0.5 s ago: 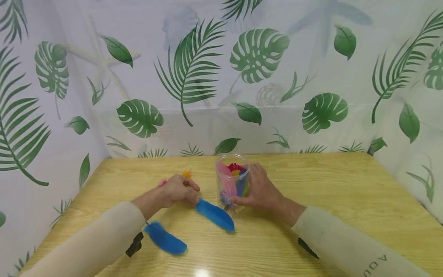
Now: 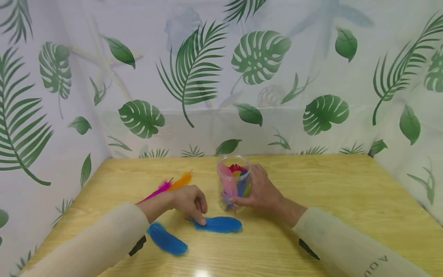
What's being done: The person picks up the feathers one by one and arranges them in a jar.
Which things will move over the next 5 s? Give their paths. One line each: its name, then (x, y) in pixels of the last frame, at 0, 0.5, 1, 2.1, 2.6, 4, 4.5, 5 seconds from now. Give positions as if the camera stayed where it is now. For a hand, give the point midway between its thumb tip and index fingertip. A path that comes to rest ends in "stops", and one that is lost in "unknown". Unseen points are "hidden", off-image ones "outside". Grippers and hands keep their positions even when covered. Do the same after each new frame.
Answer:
blue feather: (217, 225) (215, 222) (212, 213) (199, 218) (194, 208) (198, 201) (200, 193) (202, 181)
left hand: (212, 210) (209, 214) (210, 210) (211, 210) (211, 201) (214, 185) (212, 174) (211, 162)

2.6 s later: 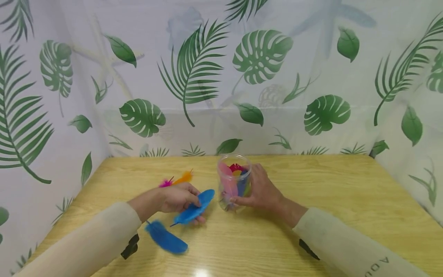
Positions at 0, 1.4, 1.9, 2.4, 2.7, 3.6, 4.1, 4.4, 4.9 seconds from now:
blue feather: (195, 208) (199, 201) (200, 192) (203, 181) (205, 163) (220, 143) (224, 154) (226, 185) (226, 185)
left hand: (212, 200) (214, 184) (213, 174) (211, 162) (210, 147) (219, 125) (227, 132) (228, 135) (214, 143)

